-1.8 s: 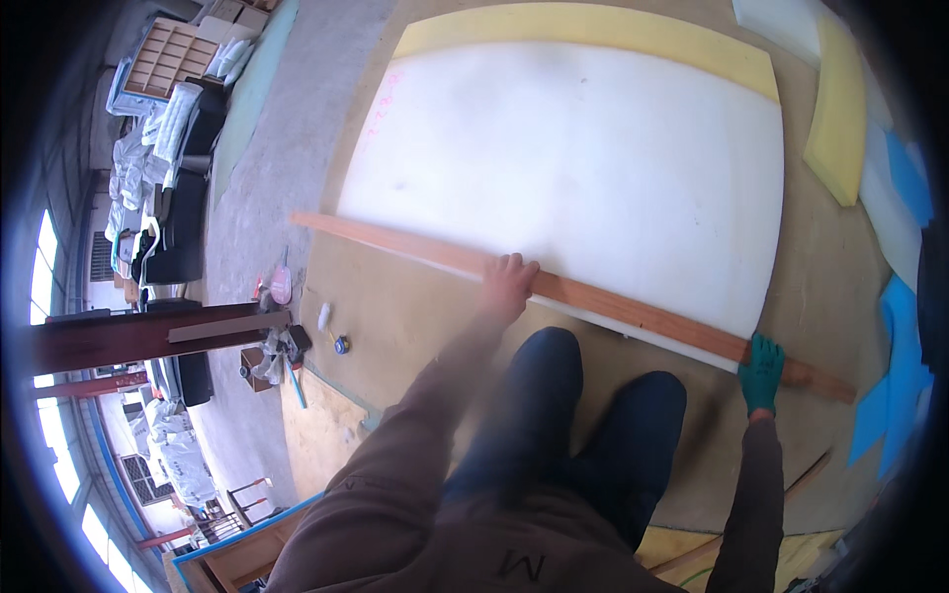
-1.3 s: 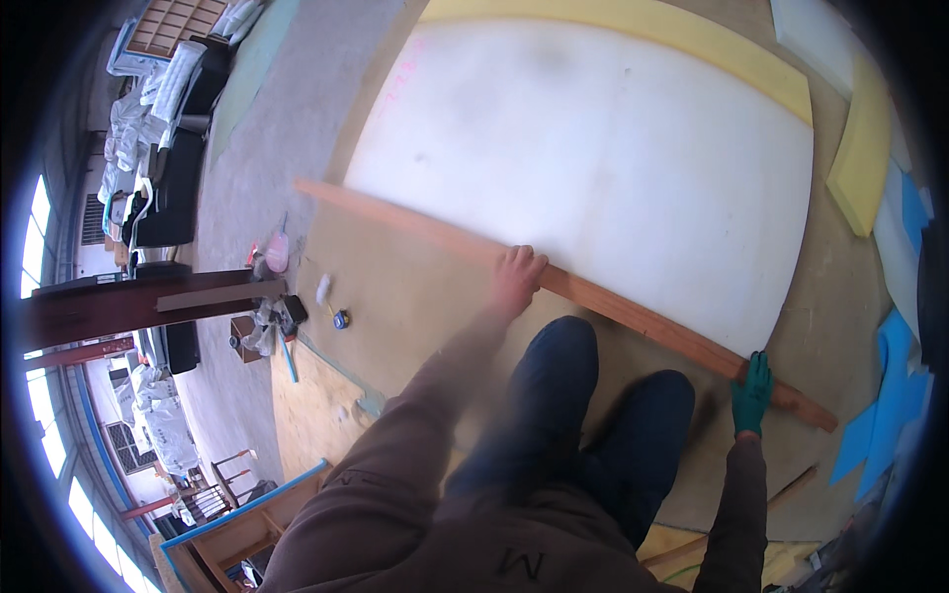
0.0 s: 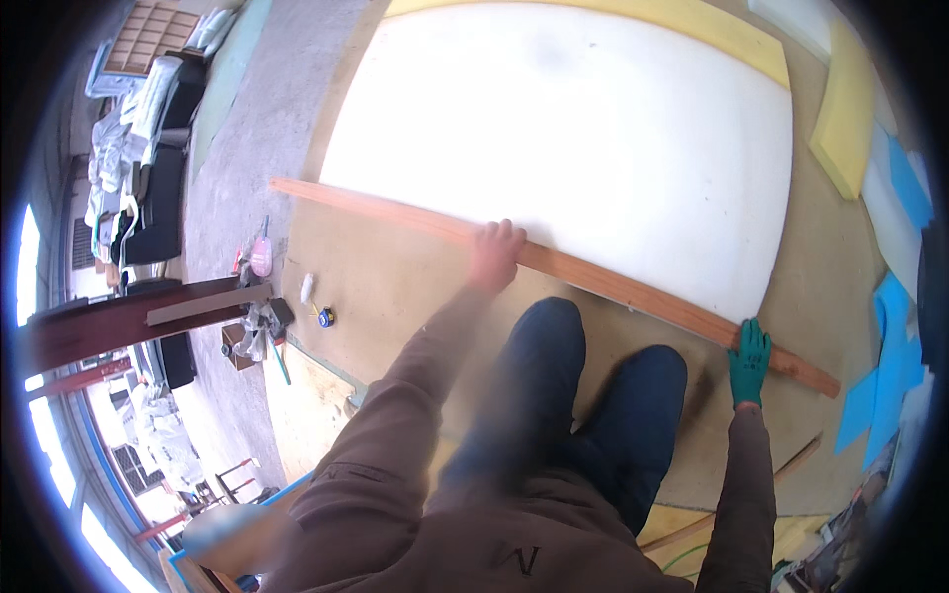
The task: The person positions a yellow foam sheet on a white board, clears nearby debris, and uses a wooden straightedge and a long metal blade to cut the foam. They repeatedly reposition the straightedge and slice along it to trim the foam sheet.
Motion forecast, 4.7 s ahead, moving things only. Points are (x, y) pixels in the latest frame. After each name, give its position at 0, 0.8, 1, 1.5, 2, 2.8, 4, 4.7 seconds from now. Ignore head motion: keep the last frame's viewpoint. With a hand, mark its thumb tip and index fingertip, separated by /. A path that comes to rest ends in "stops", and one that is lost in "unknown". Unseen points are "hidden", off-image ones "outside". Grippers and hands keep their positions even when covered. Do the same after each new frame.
long wooden straightedge: (560, 265) (594, 279) (593, 281) (570, 270) (553, 264) (554, 264) (585, 227) (873, 178)
left hand: (505, 250)/(518, 234) (494, 256)/(511, 235) (496, 256)/(512, 235) (500, 252)/(515, 236) (505, 254)/(519, 238) (500, 249)/(506, 235) (522, 191)/(535, 180) (584, 201)/(578, 184)
right hand: (735, 348)/(745, 323) (737, 358)/(755, 327) (734, 355)/(753, 327) (735, 351)/(751, 329) (742, 348)/(752, 332) (742, 345)/(750, 334) (738, 358)/(757, 341) (804, 370)/(821, 369)

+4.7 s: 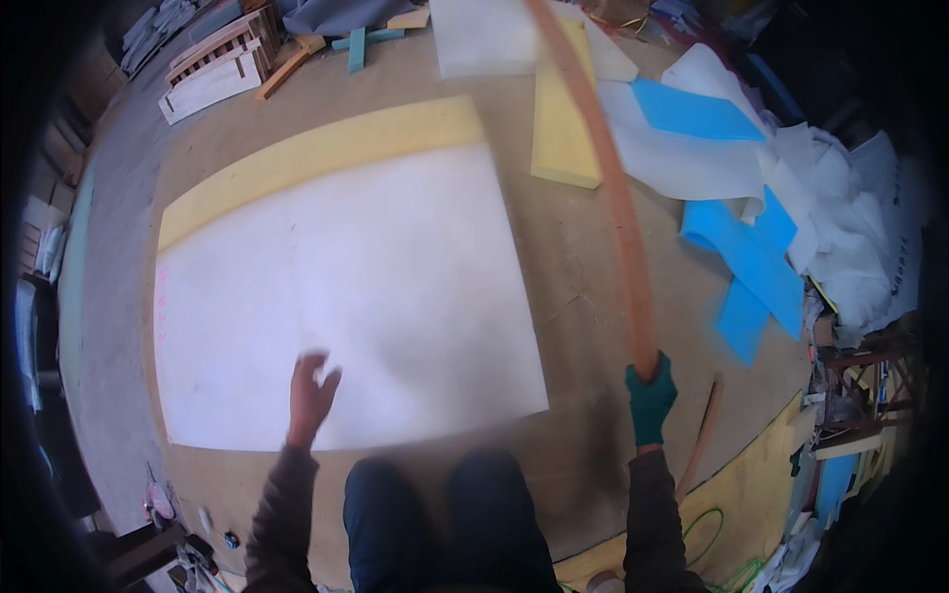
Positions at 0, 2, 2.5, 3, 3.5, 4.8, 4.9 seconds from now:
long wooden straightedge: (605, 148) (638, 251) stops
white foam sheet with yellow strip: (341, 282) (98, 272) (162, 230) (251, 235) (304, 263) stops
right hand: (633, 369)/(654, 352) (328, 394)/(329, 378) (330, 280)/(335, 268) (335, 463)/(335, 453) (479, 450)/(472, 434) (519, 572)/(507, 572) (562, 547)/(549, 543)

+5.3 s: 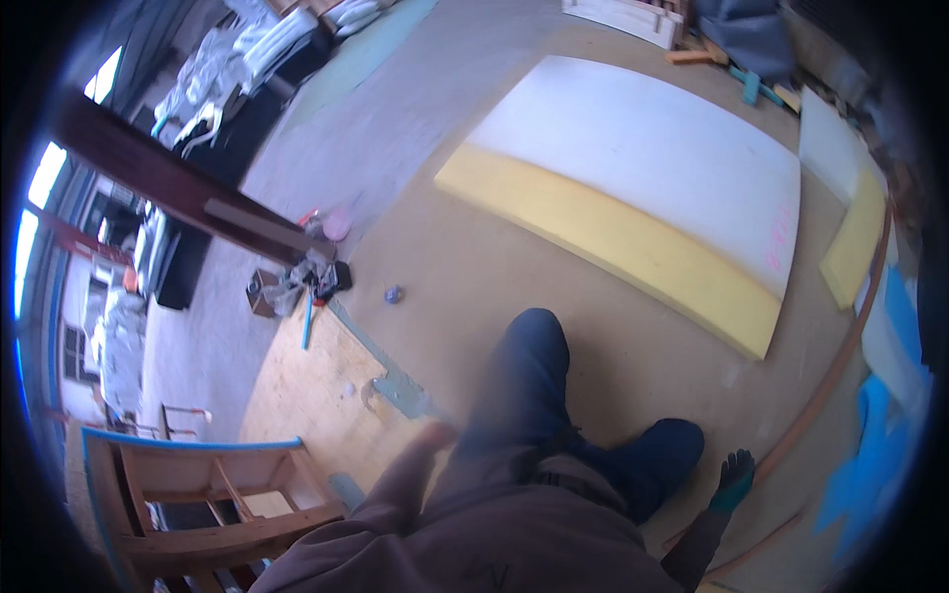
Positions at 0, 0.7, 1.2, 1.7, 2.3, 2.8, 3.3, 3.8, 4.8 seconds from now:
tape measure: (393, 294) (386, 294) (416, 285) (517, 302) (586, 326) (487, 341) (448, 332) (418, 325) (621, 191)
left hand: (451, 434)/(451, 433) (402, 316)/(396, 307) (424, 300)/(421, 300) (518, 295)/(512, 297) (581, 306)/(565, 306) (484, 345)/(469, 342) (425, 378)/(417, 380) (431, 346)/(424, 349) (597, 210)/(598, 177)
right hand: (749, 461)/(746, 450) (739, 464)/(735, 471) (718, 527)/(707, 535) (628, 563)/(621, 563) (631, 526)/(629, 521) (717, 477)/(713, 470) (609, 284)/(604, 286) (617, 276)/(619, 272) (711, 248)/(731, 252)

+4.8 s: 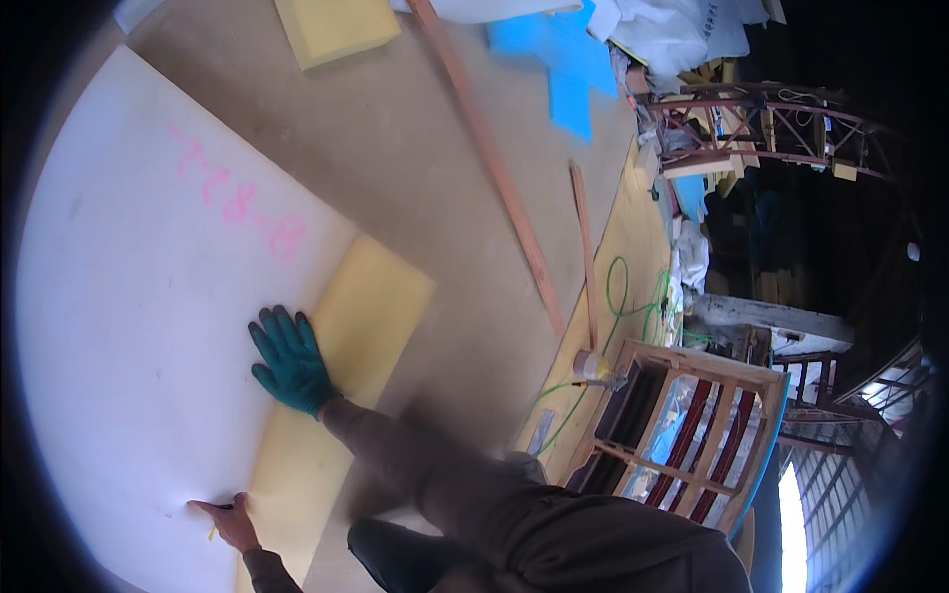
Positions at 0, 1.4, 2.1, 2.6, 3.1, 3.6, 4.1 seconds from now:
tape measure: (227, 508) (295, 573) (259, 506) hidden hidden hidden hidden
long metal cleaver blade: (540, 434) (520, 438) (544, 500) (395, 342) (180, 331) (171, 368) (497, 334)
left hand: (236, 499)/(188, 499) (302, 561)/(292, 566) (274, 485)/(264, 497) (294, 471)/(290, 476) (296, 472)/(299, 477) (284, 480)/(284, 483) (337, 531)/(334, 526)
right hand: (257, 364)/(255, 321) (487, 471)/(490, 475) (518, 523)/(515, 523) (400, 425)/(398, 418) (266, 393)/(276, 389) (259, 396)/(264, 391) (461, 346)/(456, 347)

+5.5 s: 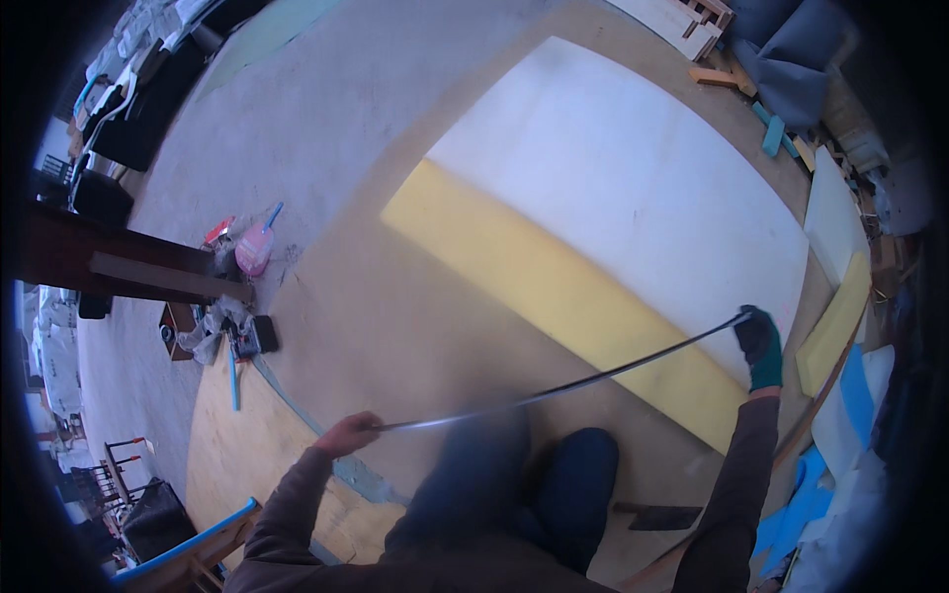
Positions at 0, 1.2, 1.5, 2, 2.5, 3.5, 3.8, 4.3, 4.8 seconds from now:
tape measure: (365, 428) (415, 365) (397, 324) (359, 303) (368, 307) (367, 314) (373, 310) (383, 309) (387, 309)
long metal cleaver blade: (661, 517) (661, 517) (665, 519) (666, 519) (666, 519) (677, 514) (710, 504) (810, 337) (502, 214)
left hand: (381, 434)/(383, 430) (418, 346)/(422, 353) (400, 302)/(403, 309) (364, 278)/(360, 284) (373, 284)/(367, 287) (369, 291)/(366, 296) (376, 290)/(374, 295) (385, 290)/(384, 295) (388, 288)/(388, 294)
right hand: (754, 313)/(744, 308) (614, 403)/(608, 400) (633, 503)/(625, 506) (626, 474)/(624, 486) (618, 489)/(619, 500) (665, 513)/(654, 503) (725, 505)/(718, 495) (768, 356)/(762, 348) (579, 279)/(575, 276)

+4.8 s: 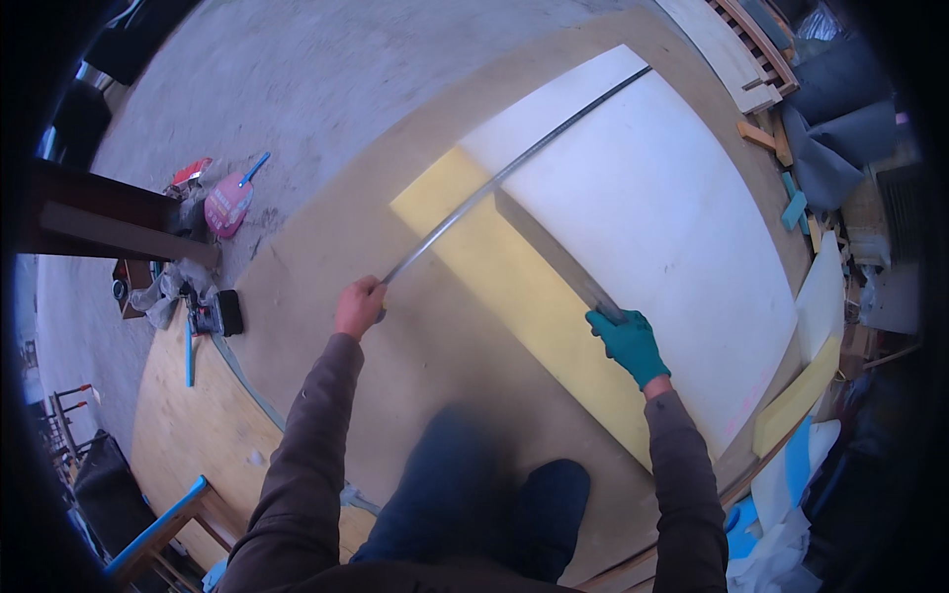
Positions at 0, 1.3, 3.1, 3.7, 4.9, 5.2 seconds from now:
tape measure: (377, 308) (377, 309) (578, 499) (583, 511) (594, 513) (596, 513)
long metal cleaver blade: (555, 255) (528, 238) (677, 515) (694, 511) (690, 479) (687, 476)
left hand: (382, 286)/(379, 290) (382, 286)/(380, 290) (585, 492)/(582, 492) (584, 509)/(579, 503) (602, 500)/(593, 502) (602, 504)/(593, 504)
right hand: (600, 328)/(596, 323) (583, 292)/(586, 298) (632, 547)/(626, 548) (659, 551)/(653, 551) (692, 518)/(696, 511) (691, 515)/(696, 507)

